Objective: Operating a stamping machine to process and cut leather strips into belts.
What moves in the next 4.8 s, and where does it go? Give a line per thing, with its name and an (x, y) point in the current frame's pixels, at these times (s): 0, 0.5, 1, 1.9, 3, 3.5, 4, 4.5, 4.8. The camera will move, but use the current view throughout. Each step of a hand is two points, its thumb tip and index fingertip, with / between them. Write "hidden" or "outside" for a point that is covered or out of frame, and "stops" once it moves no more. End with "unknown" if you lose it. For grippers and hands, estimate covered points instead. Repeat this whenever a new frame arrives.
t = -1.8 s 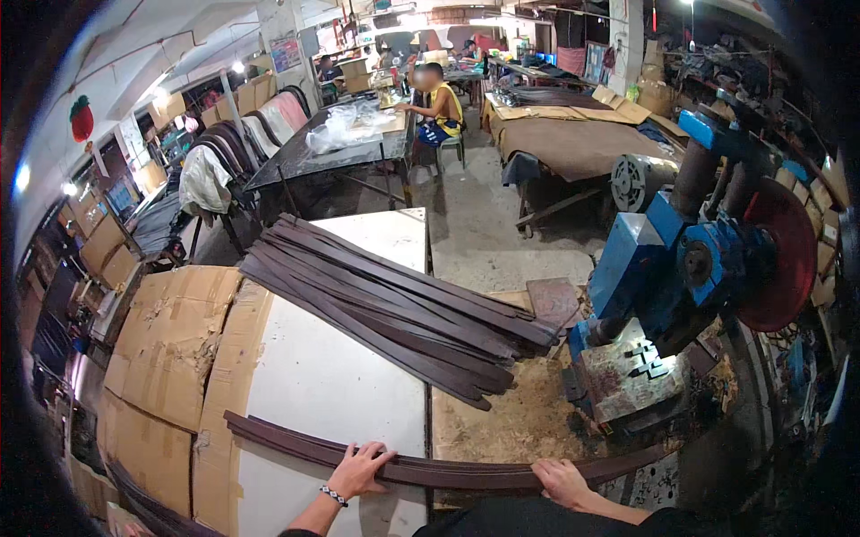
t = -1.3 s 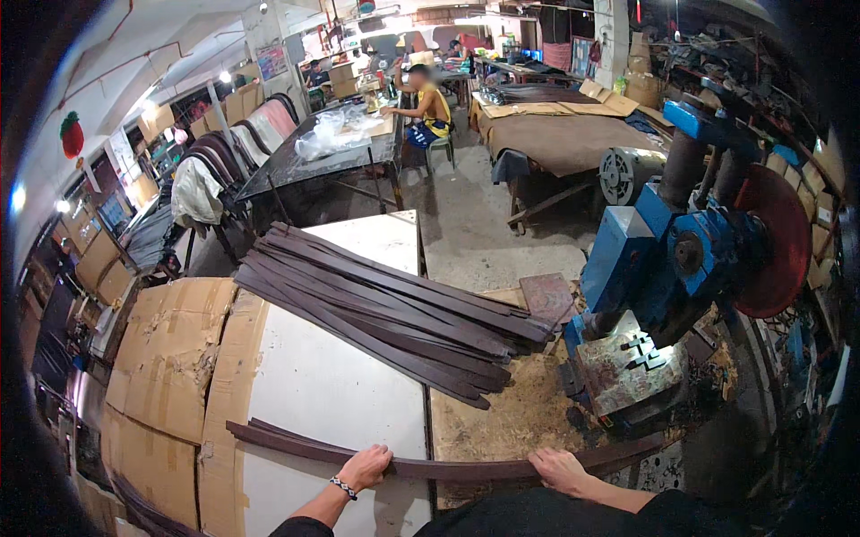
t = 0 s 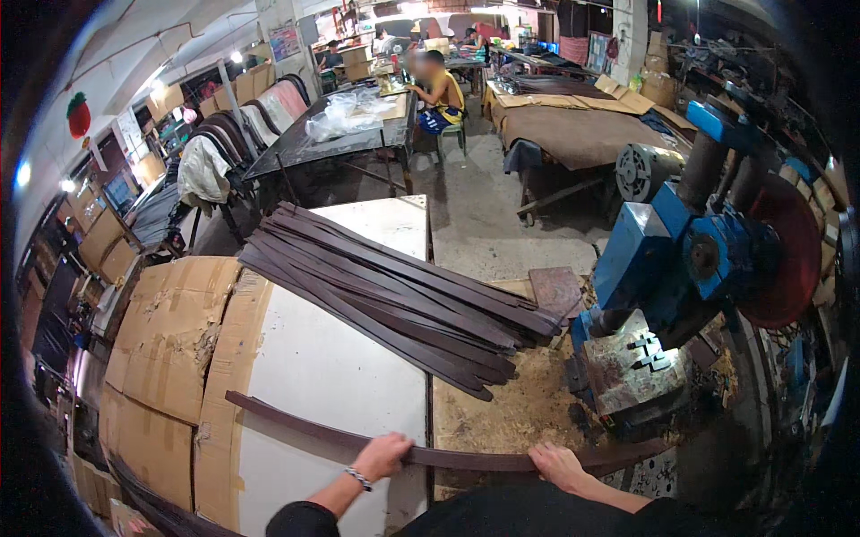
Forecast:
bundle of brown leather strips: (454, 459) (465, 458) (472, 461) (489, 460) (504, 463) stops
small black pad: hidden hidden (698, 394) (698, 394) (647, 448) (667, 444) (638, 440) (653, 434) (644, 444)
left hand: (394, 456)/(402, 446) (399, 454)/(409, 445) (365, 449)/(378, 440) (565, 461)/(579, 440) (587, 459)/(594, 438) stops
right hand: (540, 473)/(536, 455) (561, 463)/(559, 454) (574, 464)/(572, 447) (662, 430)/(666, 418) (637, 454)/(646, 439) (658, 449)/(673, 433) (634, 451)/(644, 433) (646, 440)/(663, 423) (636, 452)/(648, 434)

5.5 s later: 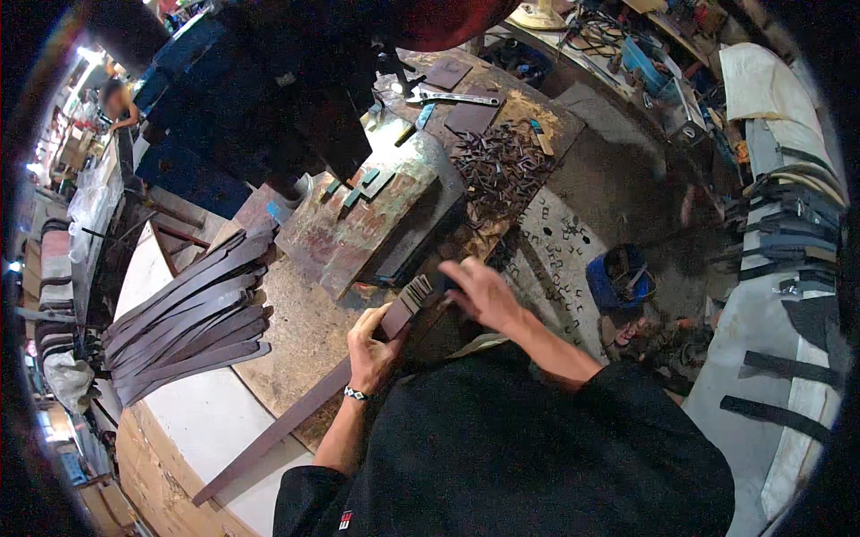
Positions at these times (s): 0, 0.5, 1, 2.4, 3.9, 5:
small black pad: (446, 281) (462, 268) (448, 266) (455, 283) (429, 308) (448, 274)
right hand: (454, 289)/(449, 264) (459, 280)/(456, 254) (444, 278)/(443, 253) (465, 286)/(456, 263) (429, 308)/(422, 279) (446, 292)/(444, 261)

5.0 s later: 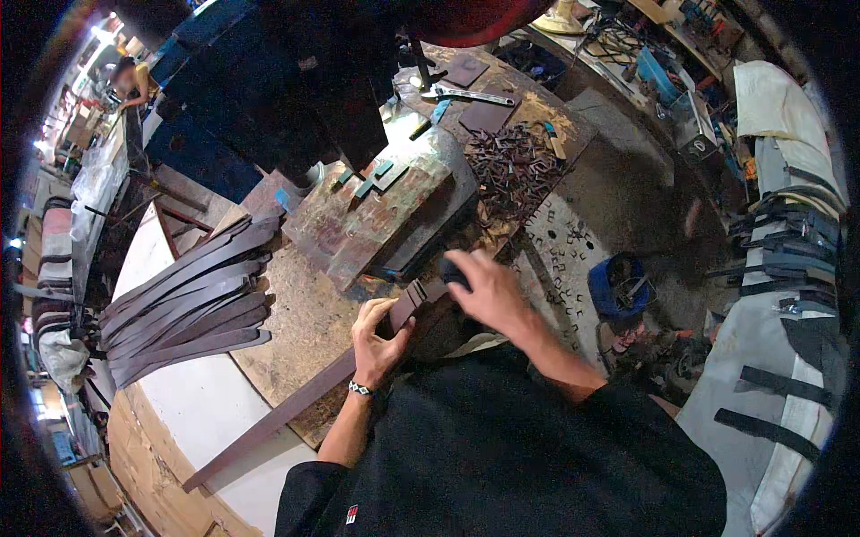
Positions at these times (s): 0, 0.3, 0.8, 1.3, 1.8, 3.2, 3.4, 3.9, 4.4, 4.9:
small black pad: (456, 273) (467, 276) (454, 268) (437, 277) (430, 302) (458, 266) (424, 290) (455, 245) (430, 309) (449, 272)
right hand: (452, 290)/(452, 260) (462, 295)/(454, 270) (451, 284)/(446, 256) (441, 292)/(439, 262) (425, 310)/(418, 280) (451, 276)/(447, 249) (427, 300)/(419, 273) (449, 253)/(455, 219) (435, 314)/(423, 286) (443, 286)/(441, 255)

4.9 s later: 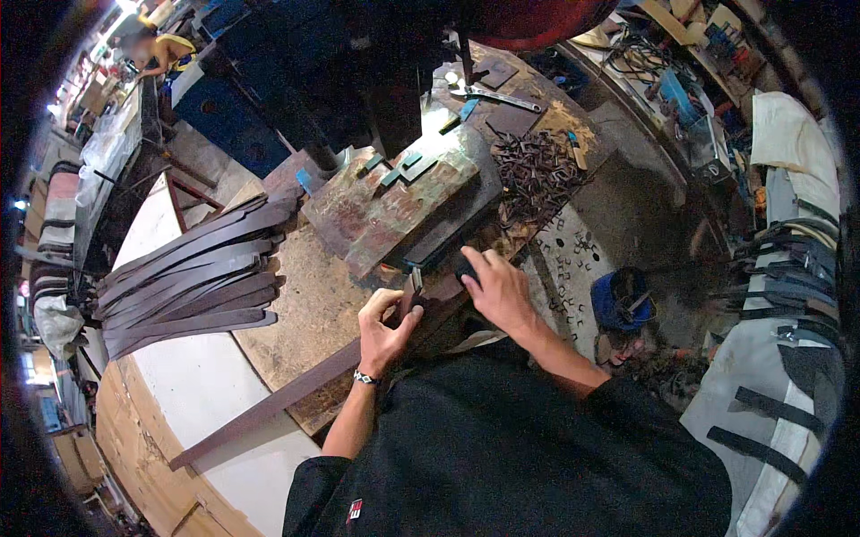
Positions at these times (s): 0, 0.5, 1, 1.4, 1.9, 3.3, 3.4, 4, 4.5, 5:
bundle of brown leather strips: (298, 388) (300, 388) (303, 384) (302, 387) (306, 383) (311, 381) (312, 379) (313, 379) (314, 379) (302, 387)
small black pad: (466, 268) (490, 261) (477, 265) (461, 270) (483, 250) (456, 269) (432, 308) (459, 271) (444, 298) (523, 184)
left hand: (419, 308)/(405, 299) (421, 307)/(407, 296) (411, 305)/(399, 301) (415, 304)/(400, 300) (420, 302)/(404, 299) (435, 314)/(419, 290) (428, 318)/(418, 292) (426, 318)/(418, 293) (425, 320)/(419, 296) (420, 321)/(409, 296)
right hand: (459, 281)/(460, 250) (487, 276)/(479, 247) (464, 282)/(463, 254) (450, 283)/(449, 253) (471, 268)/(473, 238) (453, 285)/(451, 251) (440, 310)/(433, 278) (449, 289)/(444, 257) (446, 313)/(435, 283) (523, 190)/(535, 165)

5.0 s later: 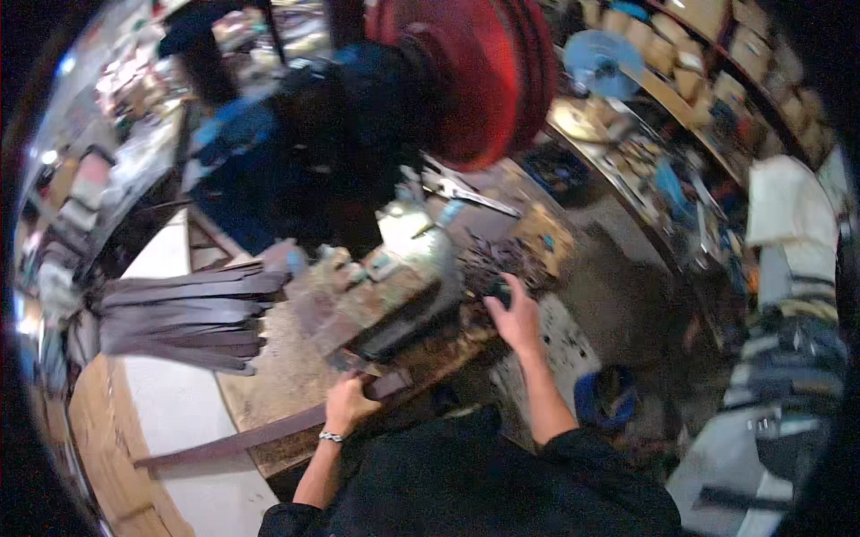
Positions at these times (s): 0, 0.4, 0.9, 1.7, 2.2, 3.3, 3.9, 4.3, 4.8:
bundle of brown leather strips: (269, 432) (254, 435) (259, 431) (253, 435) (250, 433) (273, 444) (258, 440) (258, 444) (257, 433)
left hand: (384, 402)/(380, 378) (396, 390)/(382, 372) (352, 402)/(347, 388) (359, 397)/(358, 385) (363, 407)/(350, 398) (356, 415)/(348, 393) (298, 429)/(318, 416) (239, 439)/(246, 427) (171, 455)/(177, 440)
right hand: (496, 298)/(512, 273) (518, 276)/(532, 258) (517, 278)/(530, 257) (380, 406)/(367, 383) (384, 406)/(369, 385) (381, 423)/(375, 419) (375, 428)/(375, 410) (386, 435)/(374, 402) (442, 359)/(408, 348)

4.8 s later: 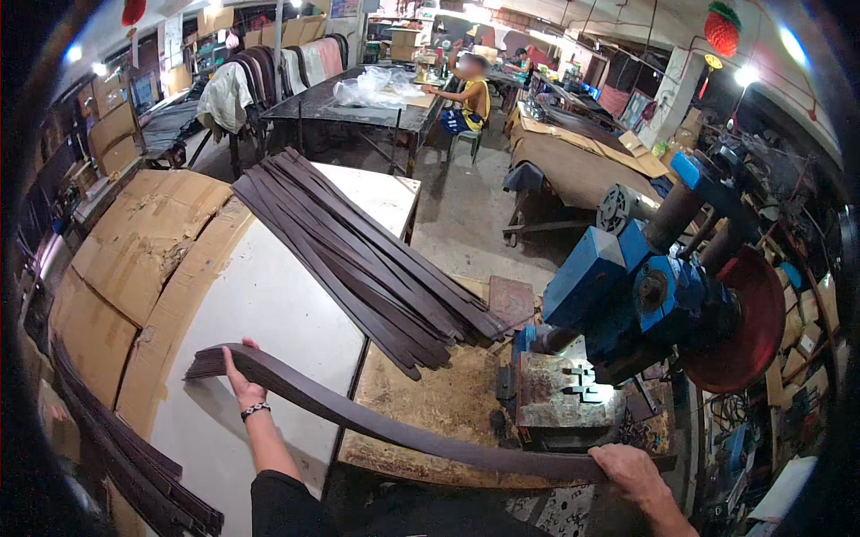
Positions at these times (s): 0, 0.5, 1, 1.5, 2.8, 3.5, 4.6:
bundle of brown leather strips: (396, 432) (379, 406) (326, 394) (332, 403) (354, 408) (422, 424) (388, 418)
left hand: (222, 344)/(242, 339) (188, 337)/(203, 320) (191, 323)/(201, 320) (191, 334)/(192, 338) (241, 386)/(246, 379) (260, 394)/(272, 387) (460, 424)/(459, 422)
right hand: (603, 469)/(592, 451) (582, 437)/(572, 413) (598, 438)/(590, 415) (592, 427)/(594, 407) (589, 432)/(577, 415) (584, 440)/(575, 420) (565, 437)/(560, 408)

